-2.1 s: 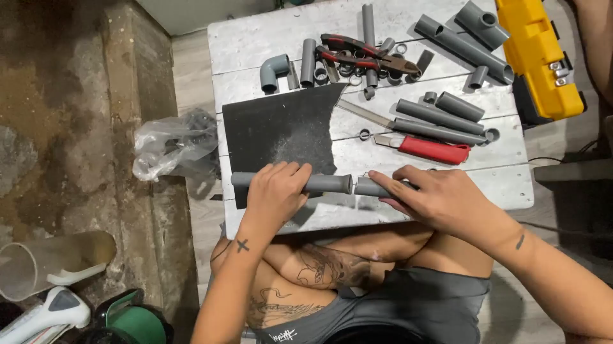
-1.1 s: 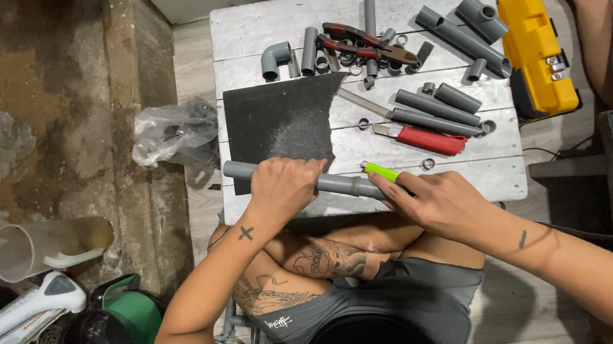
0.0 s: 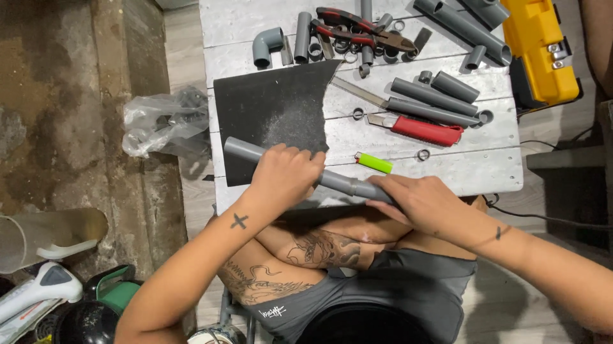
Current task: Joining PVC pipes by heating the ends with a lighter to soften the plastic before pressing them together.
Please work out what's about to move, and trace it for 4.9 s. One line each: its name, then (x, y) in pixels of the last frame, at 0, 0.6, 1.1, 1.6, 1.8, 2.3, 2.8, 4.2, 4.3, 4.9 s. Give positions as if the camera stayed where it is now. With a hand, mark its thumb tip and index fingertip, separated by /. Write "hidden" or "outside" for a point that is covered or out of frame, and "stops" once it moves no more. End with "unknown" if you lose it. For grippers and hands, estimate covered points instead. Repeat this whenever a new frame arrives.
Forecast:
gray PVC pipe with flared end: (289, 166) (290, 189) (291, 193) (334, 158) (337, 151) (334, 155) (338, 154) (347, 153) stops
gray straight PVC pipe: (402, 198) (397, 196) (393, 206) (402, 146) (377, 130) (339, 169) (363, 180) (372, 188) (378, 185) (382, 188)
left hand: (306, 178)/(311, 159) (312, 199)/(305, 192) (314, 195)/(308, 194) (357, 156)/(341, 144) (364, 138)/(351, 139) (350, 144)/(334, 169) (345, 144)/(334, 167) (354, 144)/(346, 159) stops
right hand: (377, 202)/(370, 180) (365, 220)/(381, 191) (371, 200)/(381, 200) (392, 163)/(375, 103) (364, 160)/(376, 116) (289, 142)/(320, 182) (351, 128)/(357, 201) (418, 178)/(407, 191) (420, 171)/(413, 186) (424, 185)/(419, 202)

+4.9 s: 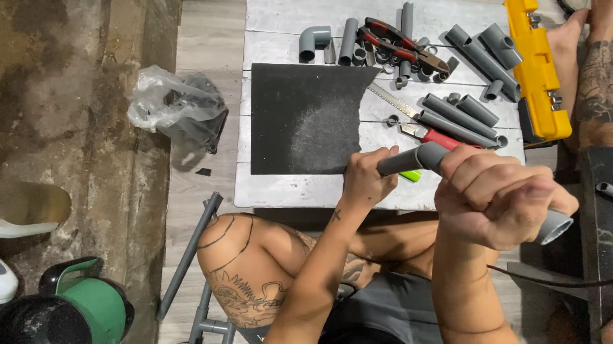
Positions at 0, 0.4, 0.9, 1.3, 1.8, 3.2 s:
gray straight PVC pipe: (484, 185) (481, 184) (542, 172) (496, 159) (494, 154) (481, 162)
left hand: (401, 158)/(387, 172) (406, 166)/(386, 171) (392, 160)/(381, 176) (386, 170)/(372, 183) (388, 171)/(369, 181) (391, 160)/(382, 174)
right hand: (533, 183)/(527, 197) (544, 187)/(526, 200) (583, 156)/(601, 157) (452, 135)/(486, 188) (452, 120)/(482, 178) (505, 158)/(510, 179)

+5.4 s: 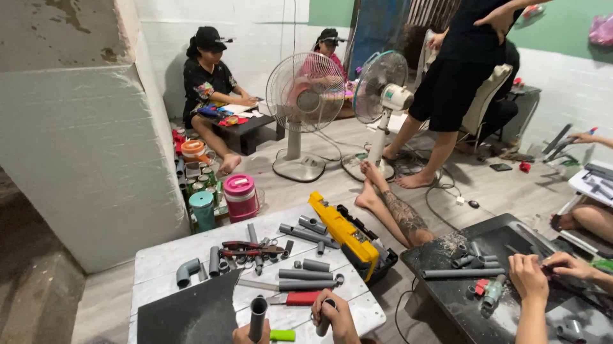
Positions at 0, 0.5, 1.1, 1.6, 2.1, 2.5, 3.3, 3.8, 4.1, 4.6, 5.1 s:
gray PVC pipe with flared end: hidden (289, 320) (294, 315) (295, 310) (292, 307) (294, 307) (291, 312) (288, 317) stops
gray straight PVC pipe: (326, 317) (339, 300) (297, 287) (311, 289) (321, 305) (318, 299) (269, 270) (330, 286) (291, 292) (281, 290) (286, 296)
right hand: (324, 306)/(319, 310) (338, 286)/(338, 295) (285, 281)/(295, 292) (292, 270)/(299, 298) (310, 295)/(321, 310) (314, 285)/(318, 298) (242, 247)/(257, 262) (337, 259)/(338, 272) (263, 285)/(296, 305) (251, 280)/(285, 305) (253, 287)/(288, 312)

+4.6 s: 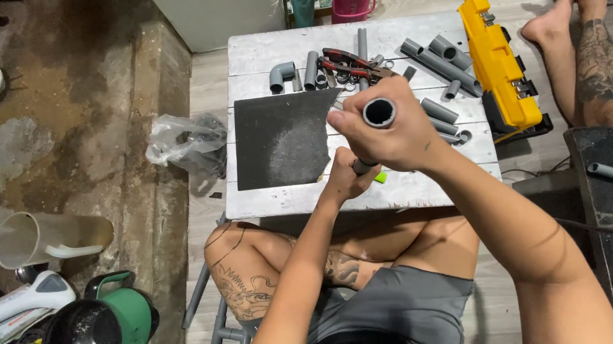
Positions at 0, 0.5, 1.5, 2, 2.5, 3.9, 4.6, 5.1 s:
gray PVC pipe with flared end: (361, 167) (360, 166) (362, 166) hidden hidden (351, 183) (357, 176) (360, 174)
gray straight PVC pipe: (374, 132) (381, 142) (400, 157) (365, 136) (356, 147) (426, 114) stops
red and black pliers: (356, 66) (356, 66) (356, 66) (356, 66) (356, 66) (356, 66) (393, 54) (384, 72)
left hand: (379, 162)/(348, 179) (371, 169)/(346, 179) (377, 170)/(364, 176) (374, 170)/(349, 179) (373, 172)/(347, 179) (375, 170)/(362, 177) (376, 163)/(360, 167) (379, 173)/(367, 175)
right hand: (337, 109)/(375, 150) (338, 119)/(376, 159) (379, 135)/(395, 167) (328, 115)/(367, 151) (328, 118)/(358, 152) (379, 63)/(377, 50) (393, 71)/(404, 60) (360, 80)/(361, 68)

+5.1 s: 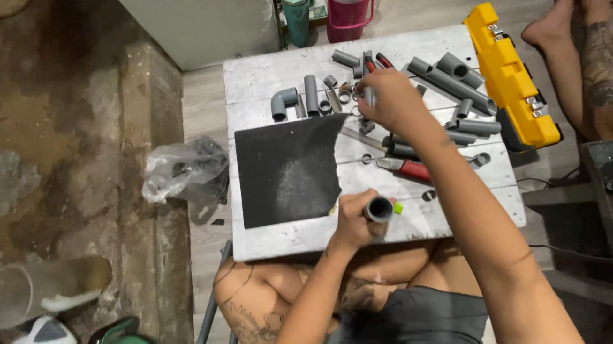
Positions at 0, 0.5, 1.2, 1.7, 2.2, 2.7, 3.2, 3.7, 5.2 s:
gray PVC pipe with flared end: (374, 212) (373, 207) (367, 209) (399, 178) (414, 144) (327, 202) (348, 196) (347, 186) (366, 194)
small gray PVC offcut: (369, 96) (389, 215) (366, 190) (413, 121) (476, 69) hidden hidden hidden (387, 196)
left hand: (394, 211)/(381, 212) (393, 209)/(388, 199) (400, 210)/(382, 230) (333, 256)/(338, 249) (293, 267)/(303, 268) (342, 204)/(340, 191) (370, 202)/(365, 199) (374, 190)/(360, 180) (377, 200)/(367, 185)
right hand: (362, 105)/(363, 93) (408, 225)/(397, 204) (366, 244)/(369, 215) (373, 202)/(376, 207) (381, 182)/(382, 186) (441, 208)/(460, 180) (480, 259)/(480, 239) (522, 332)/(541, 332) (400, 216)/(388, 191)

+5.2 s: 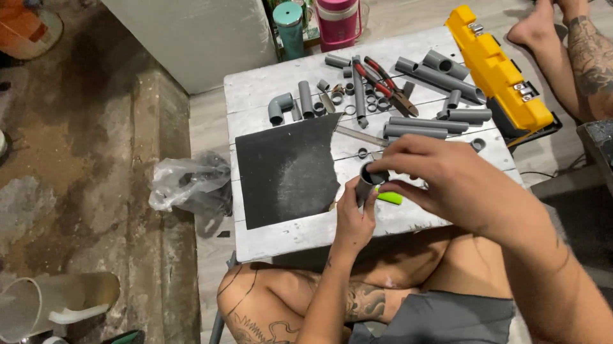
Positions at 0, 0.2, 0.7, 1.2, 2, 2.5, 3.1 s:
gray PVC pipe with flared end: (366, 188) (367, 188) (366, 191) (380, 192) (421, 241) (369, 193) (351, 190)
left hand: (376, 193)/(367, 179) (376, 195)/(368, 181) (374, 198)/(367, 183) (347, 196)/(367, 164) (431, 243)/(447, 243) (377, 180)/(353, 148) (364, 195)/(357, 174)
right hand: (391, 193)/(377, 169) (391, 185)/(375, 169) (395, 202)/(396, 157) (370, 204)/(373, 192) (395, 221)/(397, 216) (358, 188)/(359, 173) (359, 220)/(365, 204)

